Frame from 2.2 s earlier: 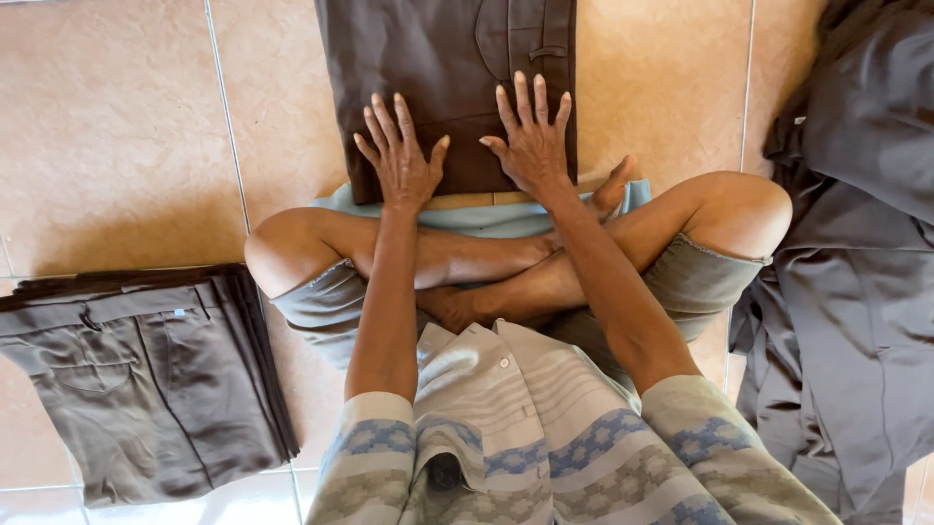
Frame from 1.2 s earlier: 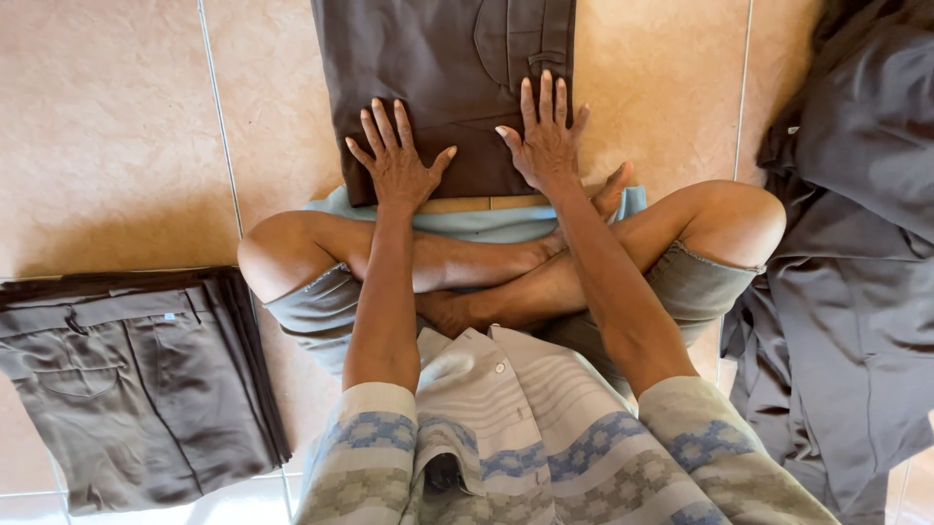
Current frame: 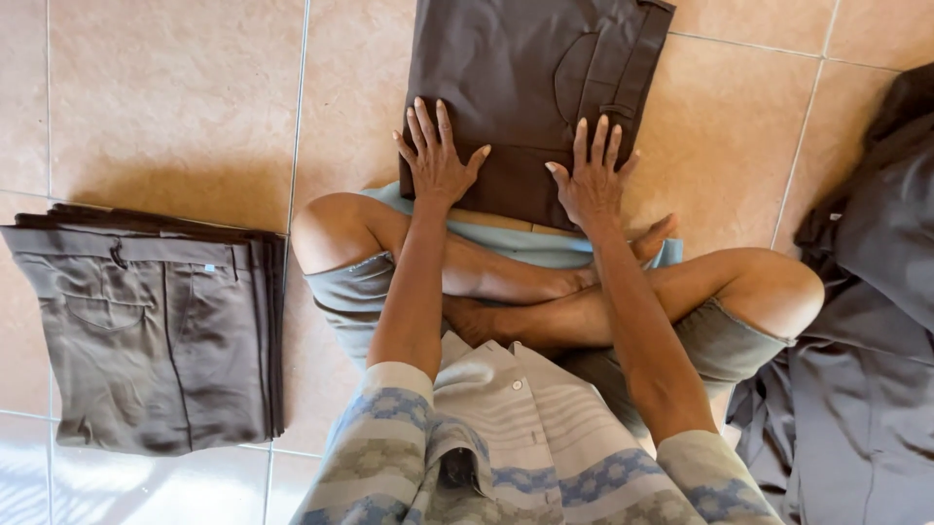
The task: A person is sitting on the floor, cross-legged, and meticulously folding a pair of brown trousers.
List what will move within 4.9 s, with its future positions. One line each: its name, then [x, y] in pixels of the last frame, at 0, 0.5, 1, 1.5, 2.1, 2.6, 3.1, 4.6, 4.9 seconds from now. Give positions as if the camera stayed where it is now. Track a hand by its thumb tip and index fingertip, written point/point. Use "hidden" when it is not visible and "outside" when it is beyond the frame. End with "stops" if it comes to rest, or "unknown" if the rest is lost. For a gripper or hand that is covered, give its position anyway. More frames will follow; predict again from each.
left hand: [489, 148]/[439, 102] [488, 153]/[438, 102] [494, 154]/[442, 105] [494, 160]/[442, 106] [422, 128]/[379, 114] [489, 147]/[445, 103] [464, 134]/[429, 95] [447, 124]/[412, 117] [442, 125]/[409, 113]
right hand: [548, 160]/[583, 120] [553, 164]/[586, 124] [551, 158]/[580, 119] [589, 149]/[604, 138] [609, 138]/[632, 144] [562, 154]/[599, 119] [589, 142]/[634, 113] [607, 132]/[633, 144] [608, 133]/[630, 142]

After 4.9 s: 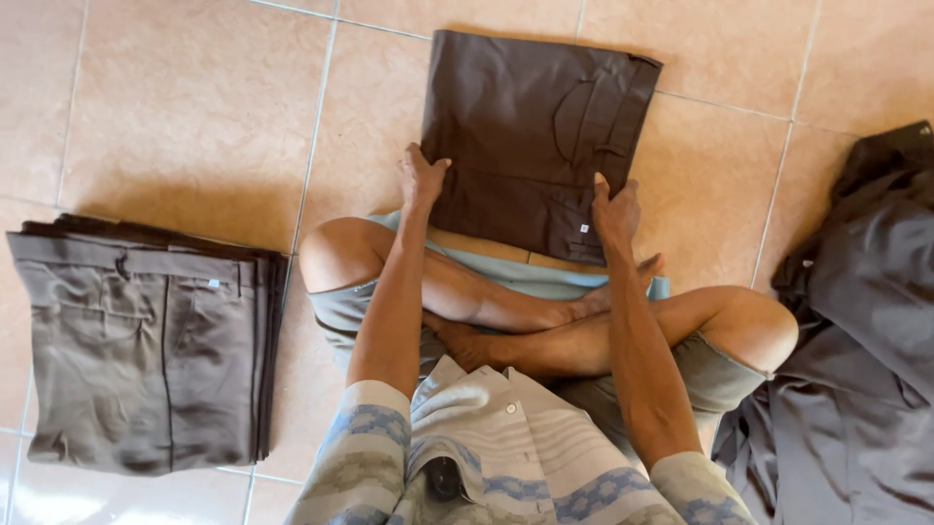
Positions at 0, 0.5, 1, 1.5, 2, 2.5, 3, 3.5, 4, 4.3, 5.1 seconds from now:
brown trousers (first pair): [531, 146] [528, 144] [464, 124] [209, 189] [83, 369] [169, 358] [169, 333] stops
left hand: [446, 160]/[416, 147] [449, 162]/[421, 141] [368, 149]/[354, 134] [107, 295]/[80, 292] [37, 511]/outside [154, 471]/[166, 482] [178, 440]/[123, 460] [205, 419]/[156, 439] [260, 296]/[185, 296] [565, 166]/[520, 98] [924, 302]/outside
right hand: [600, 177]/[620, 185] [606, 159]/[620, 160] [560, 87]/[572, 88] [277, 109]/[290, 105] [55, 292]/[68, 276] [184, 286]/[177, 265] [155, 333]/[136, 291] [169, 320]/[142, 282] [335, 186]/[352, 126] [704, 185]/[788, 151] [918, 348]/outside

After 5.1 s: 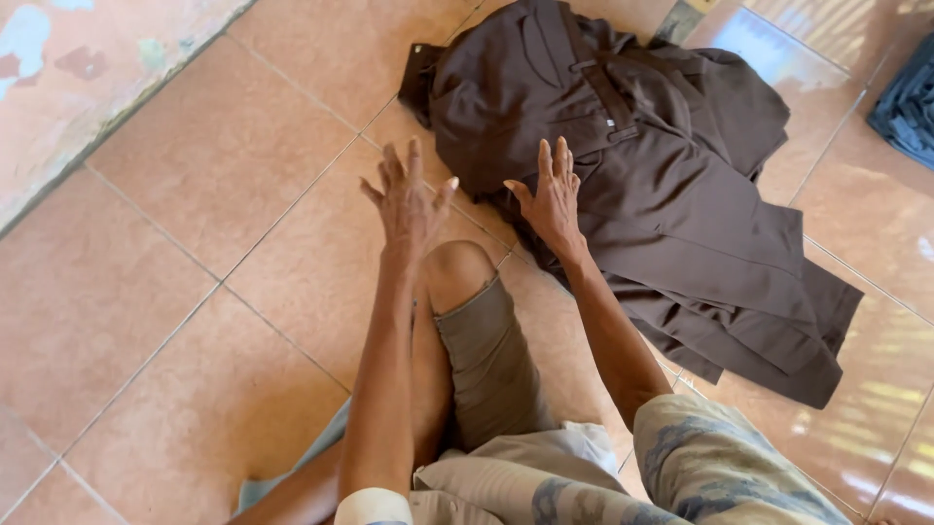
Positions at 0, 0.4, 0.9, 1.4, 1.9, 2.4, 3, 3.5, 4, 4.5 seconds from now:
brown trousers (second pair): [620, 168] [620, 168] [600, 158] [571, 177] [504, 175] [316, 266] [231, 332] [161, 457] [171, 455] [240, 402]
left hand: [454, 183]/[414, 138] [513, 188]/[509, 148] [507, 175]/[462, 162] [451, 188]/[415, 175] [365, 199]/[346, 186] [220, 398]/[218, 412] [255, 404]/[220, 438] [195, 421]/[163, 423] [223, 375]/[145, 401] [317, 388]/[285, 381]
right hand: [504, 185]/[543, 143] [523, 169]/[573, 116] [533, 180]/[529, 178] [474, 241]/[511, 198] [475, 183]/[455, 160] [316, 335]/[268, 295] [342, 279]/[331, 251] [285, 463]/[289, 450] [317, 474]/[296, 472] [277, 337]/[294, 312]

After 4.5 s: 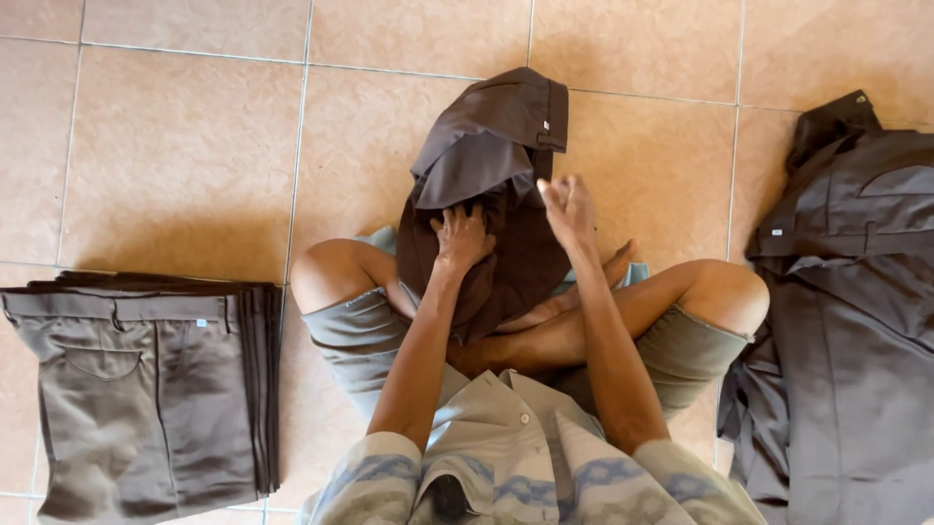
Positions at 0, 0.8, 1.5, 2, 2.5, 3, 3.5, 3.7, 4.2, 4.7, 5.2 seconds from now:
brown trousers (second pair): [489, 197] [501, 215] [503, 231] [481, 210] [501, 162] [514, 155] [527, 162] [524, 159] [528, 184] [523, 185] [512, 181]
left hand: [492, 239]/[478, 205] [528, 210]/[513, 185] [516, 162]/[513, 146] [376, 122]/[377, 127] [322, 168]/[320, 169] [363, 185]/[351, 200] [387, 195]/[388, 204] [389, 198]/[391, 207] [391, 195]/[395, 203] [405, 207]/[408, 196] [402, 197]/[411, 203]
right hand: [539, 183]/[559, 179] [579, 152]/[587, 149] [553, 164]/[552, 132] [464, 291]/[467, 239] [633, 214]/[630, 176] [601, 194]/[598, 173] [568, 132]/[591, 124] [541, 143]/[554, 133] [488, 250]/[513, 235] [391, 213]/[406, 169] [511, 137]/[503, 133]

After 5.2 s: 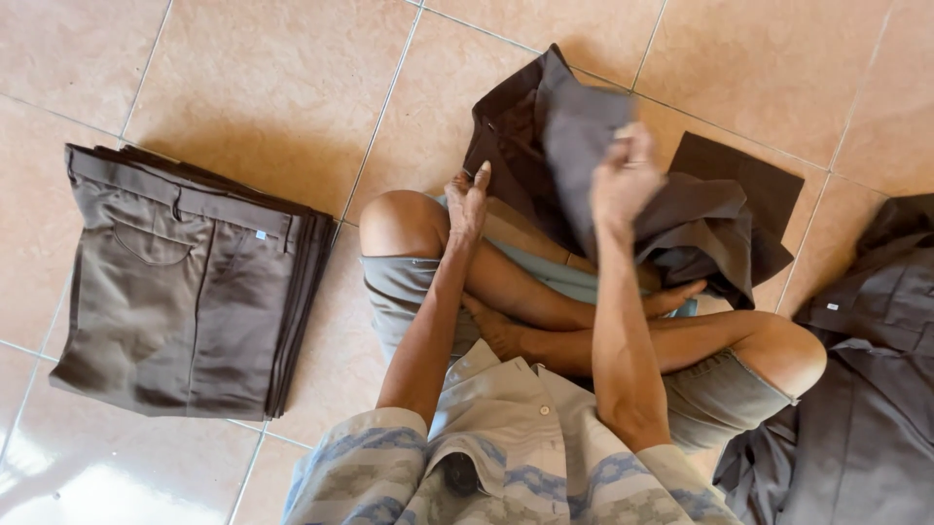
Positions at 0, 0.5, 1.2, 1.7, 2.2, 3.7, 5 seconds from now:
brown trousers (second pair): [606, 182] [609, 184] [572, 162] [577, 163] [576, 151] [604, 140] [686, 49]
left hand: [484, 167]/[489, 176] [464, 164]/[469, 161] [391, 109]/[392, 116] [385, 106]/[390, 113] [376, 110]/[384, 114] [541, 172]/[531, 125] [516, 24]/outside
right hand: [629, 139]/[622, 132] [496, 183]/[490, 168] [654, 238]/[652, 205] [610, 251]/[611, 242] [654, 225]/[657, 216] [651, 194]/[645, 190] [872, 166]/[905, 105]

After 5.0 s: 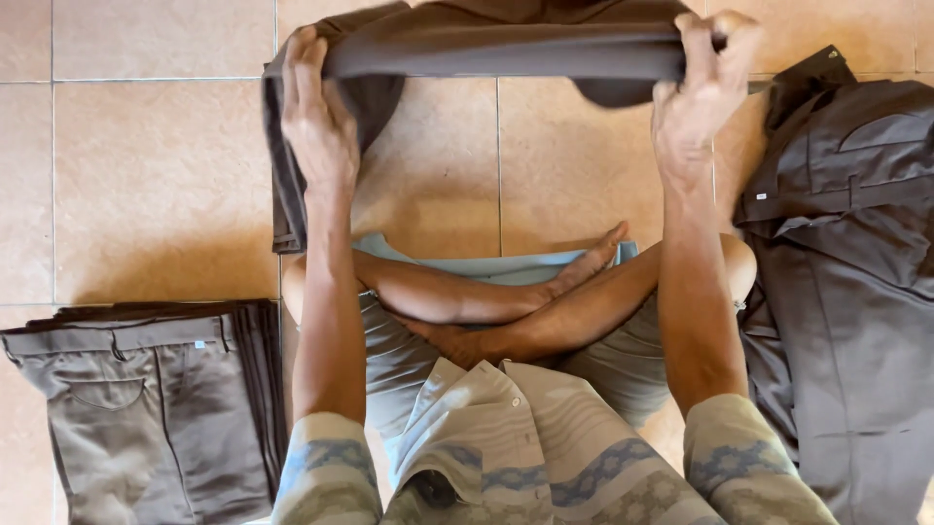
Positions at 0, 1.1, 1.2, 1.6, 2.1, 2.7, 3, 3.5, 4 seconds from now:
brown trousers (second pair): [467, 51] [404, 142] [403, 145] [407, 143] [406, 144] [408, 152] stops
left hand: [314, 88]/[323, 47] [359, 219]/[337, 167] [360, 222]/[343, 168] [399, 203]/[403, 204] [412, 209]/[408, 202] [431, 227]/[424, 215] [427, 218]/[427, 216] [433, 211]/[432, 212] [433, 219]/[430, 225]
right hand: [686, 82]/[677, 22] [577, 189]/[574, 161] [585, 187]/[587, 150] [591, 168]/[590, 166] [594, 165]/[591, 162] [594, 212]/[593, 207] [599, 201]/[597, 196] [600, 192]/[614, 187] [600, 180]/[614, 183]

